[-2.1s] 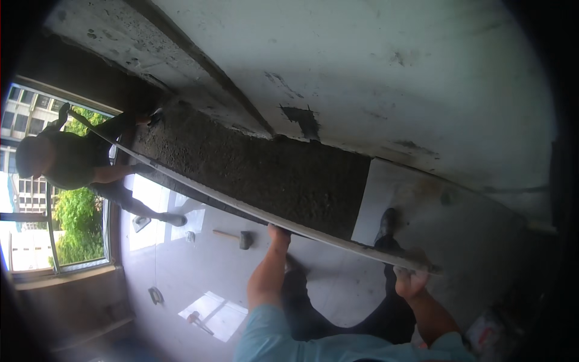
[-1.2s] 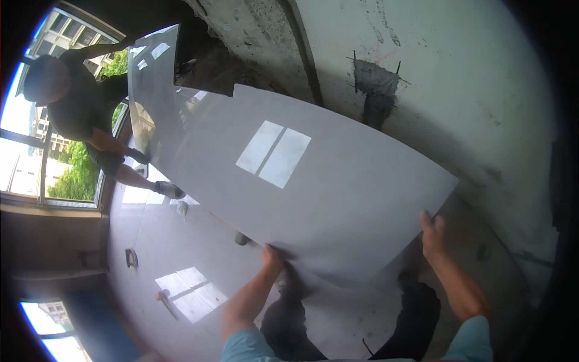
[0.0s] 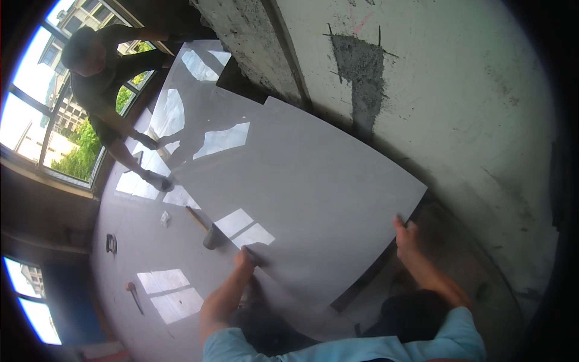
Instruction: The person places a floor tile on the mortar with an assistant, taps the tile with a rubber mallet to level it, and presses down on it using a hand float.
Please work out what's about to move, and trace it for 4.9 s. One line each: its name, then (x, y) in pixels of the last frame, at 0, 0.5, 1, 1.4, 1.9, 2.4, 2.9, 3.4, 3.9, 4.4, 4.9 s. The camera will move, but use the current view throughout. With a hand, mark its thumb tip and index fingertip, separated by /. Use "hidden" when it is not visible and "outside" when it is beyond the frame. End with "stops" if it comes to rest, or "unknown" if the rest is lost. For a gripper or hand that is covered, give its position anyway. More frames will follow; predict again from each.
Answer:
large grey notched floor tile: (249, 163) (263, 173) (273, 177) (278, 179) (273, 176) (312, 185) (301, 183) (300, 182) (309, 195) (264, 173) (267, 184)
left hand: (252, 248)/(247, 248) (250, 249)/(249, 251) (252, 251)/(252, 255) (256, 253)/(258, 257) (266, 252)/(266, 255) (259, 247)/(262, 248) (262, 246)/(265, 249) (266, 248)/(266, 252) (261, 249)/(265, 250) (280, 263)/(272, 253) (282, 250)/(284, 257)
right hand: (396, 216)/(395, 221) (390, 219)/(391, 224) (392, 227)/(392, 229) (394, 228)/(395, 230) (401, 225)/(400, 228) (392, 225)/(396, 231) (397, 226)/(400, 233) (400, 224)/(404, 230) (396, 223)/(401, 229) (405, 231)/(406, 230) (358, 248)/(362, 236)

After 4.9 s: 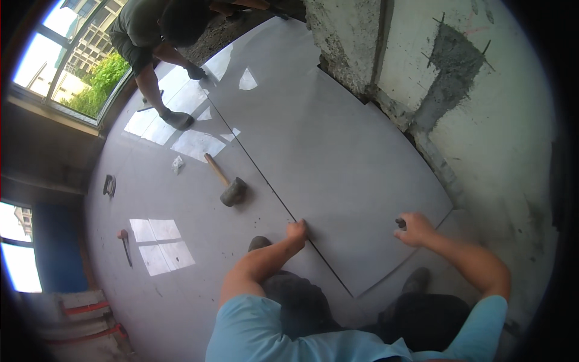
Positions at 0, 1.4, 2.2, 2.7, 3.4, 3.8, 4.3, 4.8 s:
large grey notched floor tile: (312, 145) (368, 174) (368, 174) (368, 174) (345, 154) (346, 167) (349, 165) (328, 138)
small dark hand tool: (401, 224) (430, 301) (446, 256) (434, 252) hidden hidden hidden hidden
left hand: (304, 220)/(304, 227) (236, 160)/(235, 159) (243, 183)/(232, 182) (299, 198)/(288, 192) (373, 117)/(371, 105) (366, 104)/(366, 96) (363, 101)/(362, 94) (375, 114)/(372, 106)
right hand: (397, 235)/(401, 223) (422, 309)/(427, 301) (440, 262)/(444, 254) (429, 258)/(433, 253) (412, 175)/(425, 169) (403, 161)/(417, 156) (404, 158)/(417, 153) (410, 168)/(426, 160)

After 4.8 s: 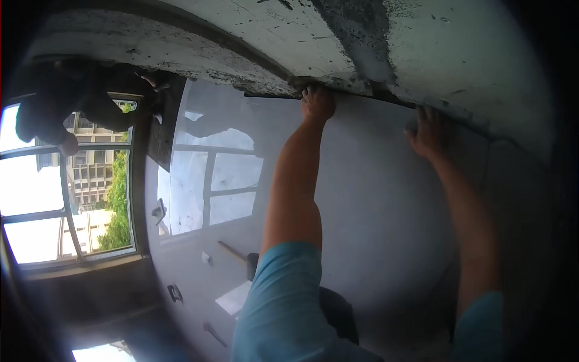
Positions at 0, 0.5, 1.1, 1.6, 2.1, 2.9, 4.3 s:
large grey notched floor tile: (299, 167) (333, 170) (306, 187) (299, 183) (302, 174) (309, 181) (290, 171)
left hand: (330, 97)/(322, 91) (313, 87)/(303, 84) (302, 80)/(292, 79) (299, 81)/(293, 80) (295, 79)/(291, 80) (299, 79)/(293, 82) (312, 87)/(300, 84)
right hand: (409, 130)/(420, 105) (396, 126)/(412, 106) (361, 275)/(373, 258) (363, 277)/(374, 263) (367, 278)/(377, 265) (366, 279)/(378, 265) (363, 248)/(380, 228)

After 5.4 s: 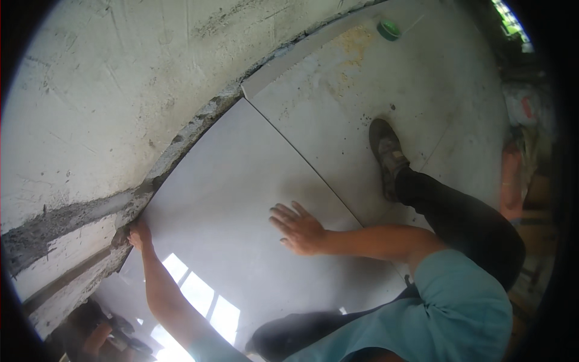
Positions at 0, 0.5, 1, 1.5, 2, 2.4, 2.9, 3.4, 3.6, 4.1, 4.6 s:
large grey notched floor tile: (222, 267) (235, 261) (204, 237) stops
small dark hand tool: hidden hidden hidden hidden hidden hidden hidden (420, 298) (435, 325) (449, 332) (468, 294)
left hand: (140, 218)/(134, 222) (147, 208)/(138, 211) (173, 265)/(157, 266) (196, 319)/(188, 321) (197, 317)/(190, 318) (199, 317)/(191, 320) (271, 345)/(261, 337) outside outside unknown
right hand: (280, 245)/(270, 222) (208, 232)/(190, 205) (262, 158)/(250, 138) (170, 242)/(154, 228) (187, 293)/(170, 287) (259, 278)/(238, 278) (280, 291)/(269, 277) (414, 307)/(426, 291) (421, 337)/(433, 320) (443, 341)/(447, 332) unknown

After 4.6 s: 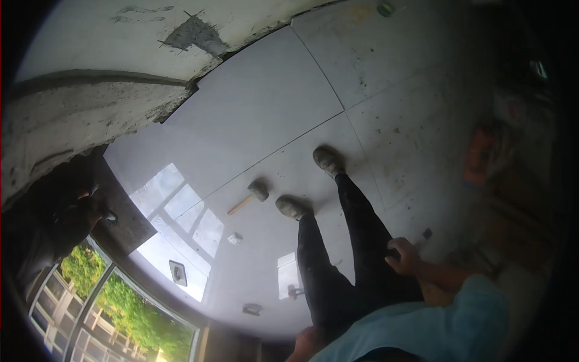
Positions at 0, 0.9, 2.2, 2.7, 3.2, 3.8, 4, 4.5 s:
rubber mallet with wooden handle: (253, 194) (253, 194) (287, 107) (301, 134) (311, 129) (292, 120) (318, 117) (302, 123)
left hand: (320, 335)/(319, 332) (257, 329)/(255, 315) (260, 78)/(257, 76) (228, 62)/(215, 59) (222, 58)/(212, 60) (229, 63)/(217, 59) unknown
right hand: (384, 257)/(387, 245) (355, 284)/(351, 282) (296, 125)/(296, 121) (322, 143)/(322, 136) (332, 144)/(329, 128) (321, 133)/(316, 117) (327, 132)/(323, 116) (320, 141)/(318, 124)

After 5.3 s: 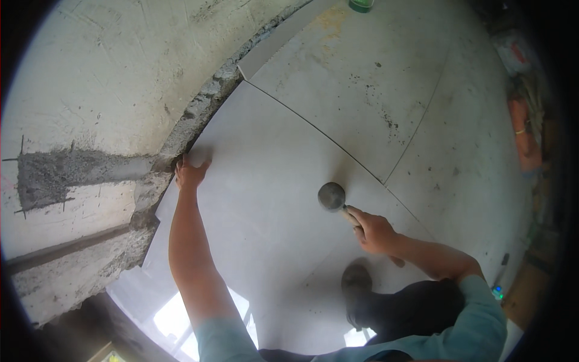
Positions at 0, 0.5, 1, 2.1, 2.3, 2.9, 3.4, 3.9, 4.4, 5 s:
rubber mallet with wooden handle: (340, 205) (264, 171) (320, 148) (170, 313) (144, 338) (149, 350) (140, 349) (126, 324) (121, 324) (157, 349)
left hand: (209, 160)/(183, 153) (213, 163)/(185, 152) (240, 229)/(214, 207) (183, 339)/(177, 337) stops
right hand: (357, 229)/(349, 207) (305, 179)/(278, 159) (334, 172)/(327, 154) (171, 316)/(167, 310) (144, 337)/(140, 334) (146, 349)/(146, 347) (140, 347)/(140, 346) (124, 326)/(123, 324) (123, 324)/(121, 322) (157, 346)/(153, 347)

